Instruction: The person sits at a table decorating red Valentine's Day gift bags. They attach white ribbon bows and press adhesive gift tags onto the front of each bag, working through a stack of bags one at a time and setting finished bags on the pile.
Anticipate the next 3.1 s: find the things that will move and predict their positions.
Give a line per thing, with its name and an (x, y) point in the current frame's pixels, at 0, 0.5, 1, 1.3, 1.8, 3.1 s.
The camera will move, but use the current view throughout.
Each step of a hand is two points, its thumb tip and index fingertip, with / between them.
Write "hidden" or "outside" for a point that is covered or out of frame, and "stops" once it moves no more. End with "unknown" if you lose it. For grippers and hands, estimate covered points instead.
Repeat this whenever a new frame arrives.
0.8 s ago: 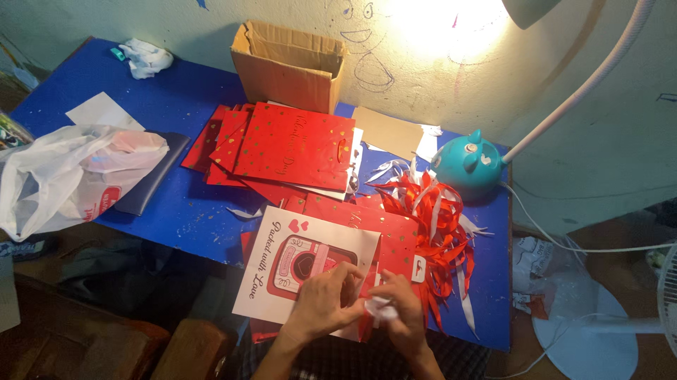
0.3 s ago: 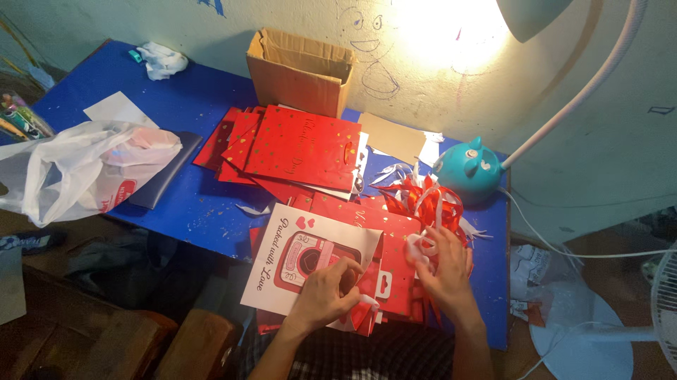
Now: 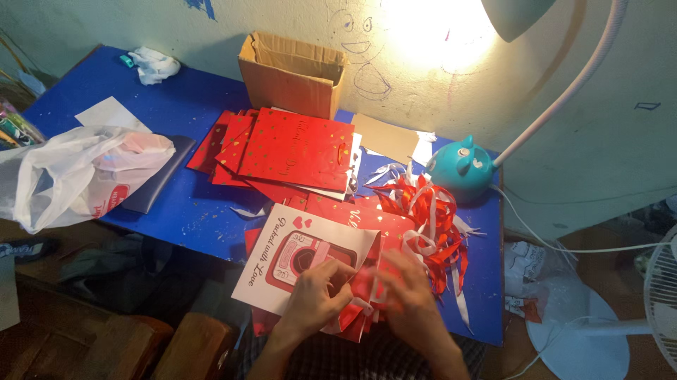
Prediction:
gift bag with pink camera print: (305, 266) (299, 271) (311, 261) (315, 273) (313, 276) (312, 253)
white plastic hang tag: hidden hidden hidden (386, 287) (381, 288) (367, 262)
left hand: (348, 287)/(352, 273) (336, 278)/(341, 264) (367, 300)/(366, 294) (377, 274)/(370, 256) (381, 281)/(368, 267) (363, 248)/(359, 243)
right hand: (379, 296)/(374, 267) (371, 289)/(362, 277) (389, 294)/(387, 278) (382, 289)/(381, 270) (405, 272)/(401, 252) (375, 255)/(383, 235)

